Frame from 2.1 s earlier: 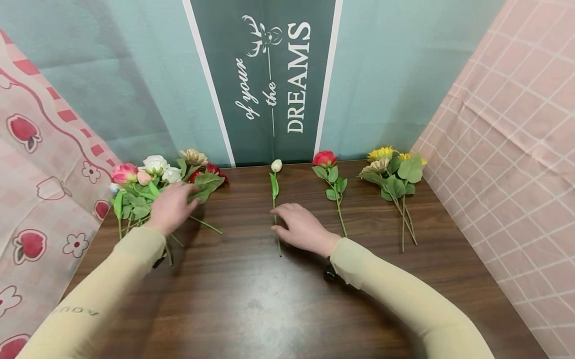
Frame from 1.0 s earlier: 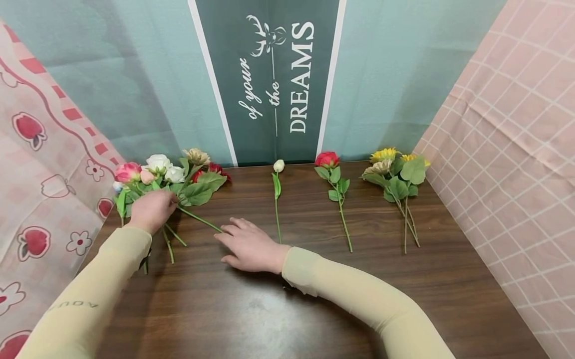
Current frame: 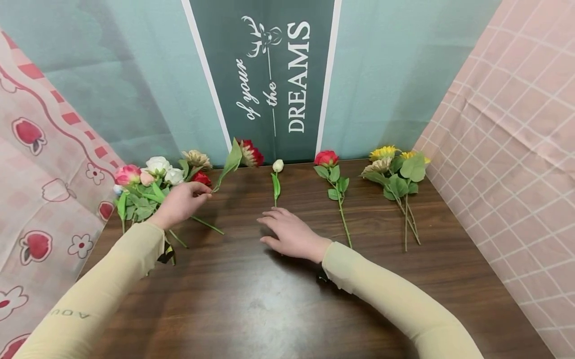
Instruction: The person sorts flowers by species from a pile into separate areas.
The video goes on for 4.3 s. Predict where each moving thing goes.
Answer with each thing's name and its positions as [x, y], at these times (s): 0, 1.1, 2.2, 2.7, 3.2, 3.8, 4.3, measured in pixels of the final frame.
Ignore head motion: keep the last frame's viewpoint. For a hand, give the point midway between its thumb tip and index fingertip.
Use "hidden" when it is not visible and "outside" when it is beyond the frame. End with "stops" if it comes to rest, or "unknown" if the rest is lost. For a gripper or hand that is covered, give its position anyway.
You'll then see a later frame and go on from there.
red gerbera daisy: [228, 168] [284, 169] [404, 171] [410, 177] stops
left hand: [213, 194] [293, 195] [379, 255] [383, 266] unknown
right hand: [263, 231] [296, 226] [417, 216] [428, 222] [429, 223] [426, 208] [348, 211]

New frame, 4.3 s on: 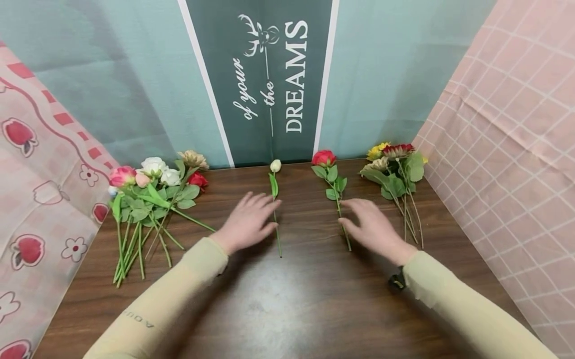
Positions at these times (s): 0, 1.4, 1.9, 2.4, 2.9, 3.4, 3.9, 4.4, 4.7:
beige gerbera daisy: [182, 181] [182, 181] [185, 179] [237, 181] [272, 180] [292, 180] [344, 163] [378, 171] [379, 180]
left hand: [283, 214] [175, 201] [186, 194] [242, 196] [282, 195] [302, 196] [341, 227] [371, 256] [372, 261]
right hand: [346, 211] [221, 254] [233, 246] [268, 226] [288, 231] [303, 228] [359, 207] [398, 207] [397, 215]

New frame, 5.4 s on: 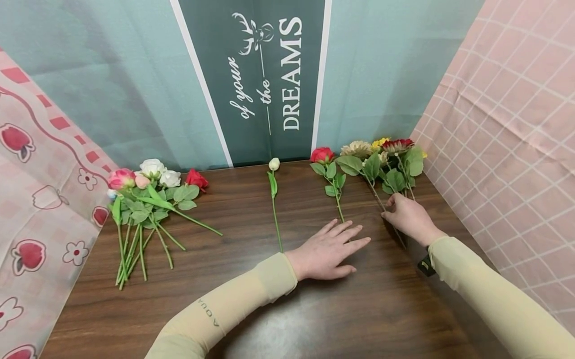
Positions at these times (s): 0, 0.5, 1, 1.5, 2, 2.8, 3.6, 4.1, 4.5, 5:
pink tulip: [172, 208] [172, 208] [172, 208] [172, 208] [172, 208] [172, 208] [170, 210] [176, 207] [188, 202] [227, 185]
right hand: [394, 212] [392, 211] [396, 209] [399, 208] [395, 204] [298, 211] [224, 236] [232, 234] [240, 238] [263, 233]

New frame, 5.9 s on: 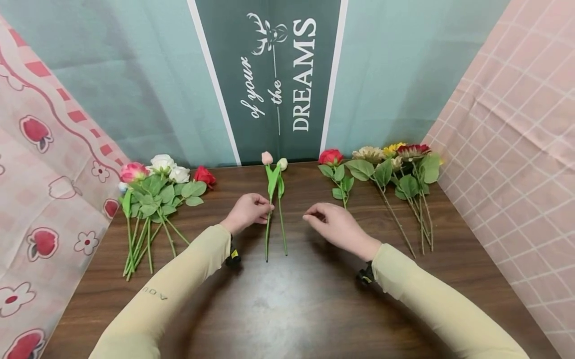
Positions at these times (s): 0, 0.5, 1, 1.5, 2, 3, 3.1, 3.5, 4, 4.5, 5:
pink rose: [146, 198] [146, 198] [146, 198] [146, 198] [146, 199] [213, 186] [242, 185] [293, 176] [314, 186] [326, 202] [323, 205]
left hand: [277, 209] [282, 212] [225, 205] [156, 217] [164, 217] [223, 200] [250, 198] [304, 194] [324, 205] [335, 216] [332, 224]
right hand: [309, 219] [332, 216] [321, 217] [252, 228] [203, 250] [278, 225] [287, 227] [307, 233] [325, 241] [350, 221] [344, 223]

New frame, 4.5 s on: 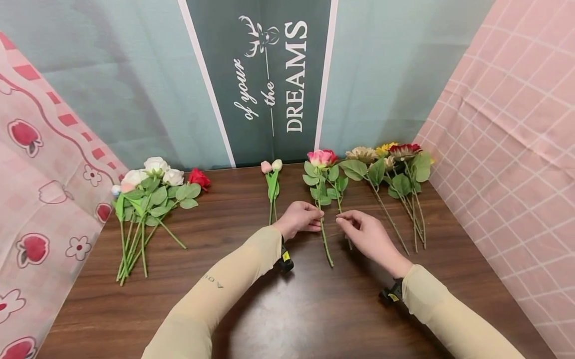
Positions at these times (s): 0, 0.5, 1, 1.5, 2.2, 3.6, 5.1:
pink rose: [320, 201] [317, 205] [316, 206] [302, 206] stops
white rose: [151, 192] [151, 192] [151, 192] [151, 192] [149, 195] [164, 192] [314, 183]
left hand: [330, 215] [327, 224] [323, 215] [223, 195] [143, 211] [169, 193] [318, 195]
right hand: [344, 220] [338, 222] [338, 221] [320, 217] [216, 245] [252, 233] [323, 221]

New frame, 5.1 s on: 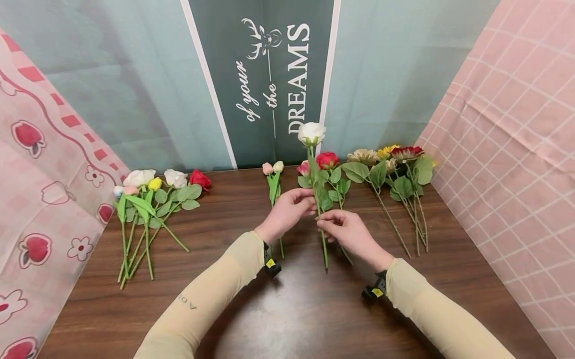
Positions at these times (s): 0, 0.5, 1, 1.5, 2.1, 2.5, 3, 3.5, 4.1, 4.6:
white rose: [315, 185] [333, 191] [328, 198] [324, 199] stops
pink tulip: [154, 213] [154, 213] [154, 213] [154, 213] [154, 213] [154, 213] [141, 214] [136, 215] [196, 202] [270, 183]
left hand: [320, 197] [316, 224] [317, 234] [300, 227] [206, 207] [146, 215] [157, 220] [158, 217] [214, 204] [283, 191]
right hand: [325, 224] [346, 219] [342, 220] [337, 216] [296, 216] [240, 240] [206, 261] [221, 254] [265, 234] [293, 232]

